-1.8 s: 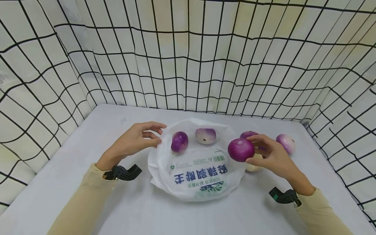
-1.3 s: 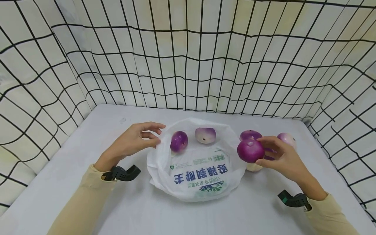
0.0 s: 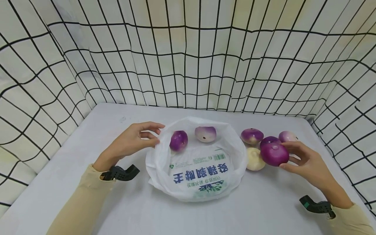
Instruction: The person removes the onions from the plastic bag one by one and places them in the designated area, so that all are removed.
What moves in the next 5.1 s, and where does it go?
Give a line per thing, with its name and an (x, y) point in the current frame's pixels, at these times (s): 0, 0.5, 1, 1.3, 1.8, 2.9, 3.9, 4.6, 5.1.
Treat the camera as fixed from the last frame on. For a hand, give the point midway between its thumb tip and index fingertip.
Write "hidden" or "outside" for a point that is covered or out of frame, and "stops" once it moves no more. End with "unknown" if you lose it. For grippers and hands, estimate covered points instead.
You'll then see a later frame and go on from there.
dark magenta onion: (274, 154) (280, 160) (281, 164) (280, 166) (272, 168) stops
right hand: (273, 155) (278, 160) (278, 164) (277, 165) (279, 164) (263, 154) (221, 138) (206, 135) (201, 134)

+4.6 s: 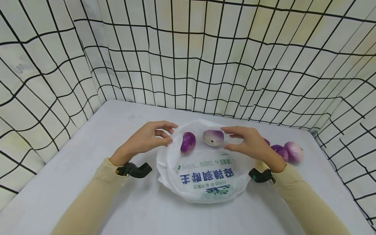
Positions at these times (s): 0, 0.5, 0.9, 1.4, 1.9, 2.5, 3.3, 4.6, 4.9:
lavender and white onion: (213, 138) (212, 137) (212, 136) (210, 138) (205, 152) (204, 151) (203, 153) (202, 155) (203, 157)
right hand: (216, 139) (211, 137) (209, 138) (208, 139) (204, 143) (199, 149) (196, 151) (197, 155) (198, 155)

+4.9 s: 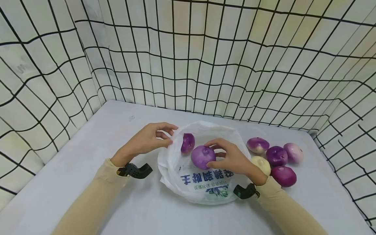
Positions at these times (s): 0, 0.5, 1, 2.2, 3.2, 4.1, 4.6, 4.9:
lavender and white onion: (203, 157) (209, 158) (216, 157) (243, 147) (272, 153) (300, 160) (308, 163) (309, 165)
right hand: (199, 156) (205, 156) (212, 155) (238, 145) (266, 152) (294, 159) (300, 162) (302, 163)

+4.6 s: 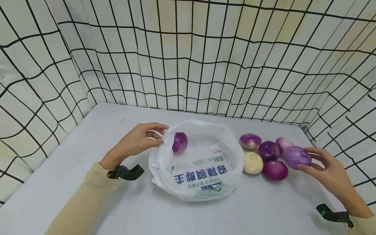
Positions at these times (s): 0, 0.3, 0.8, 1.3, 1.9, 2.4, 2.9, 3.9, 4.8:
lavender and white onion: (297, 157) (299, 159) (299, 162) (294, 166) stops
right hand: (291, 156) (293, 157) (292, 160) (288, 164) (290, 164) (294, 159) (282, 152) (235, 142) (197, 143)

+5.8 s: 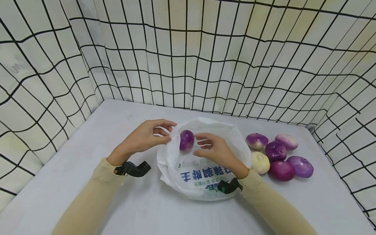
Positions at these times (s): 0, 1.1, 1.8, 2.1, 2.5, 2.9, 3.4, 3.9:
right hand: (186, 144) (182, 143) (182, 144) (179, 143) (178, 143) (179, 143) (183, 141) (188, 141)

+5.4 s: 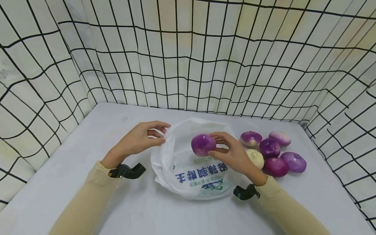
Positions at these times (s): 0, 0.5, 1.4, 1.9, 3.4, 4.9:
purple onion: (203, 145) (215, 144) (241, 143) (259, 141) (296, 138) (304, 146)
right hand: (202, 144) (214, 145) (240, 144) (259, 142) (294, 140) (301, 145)

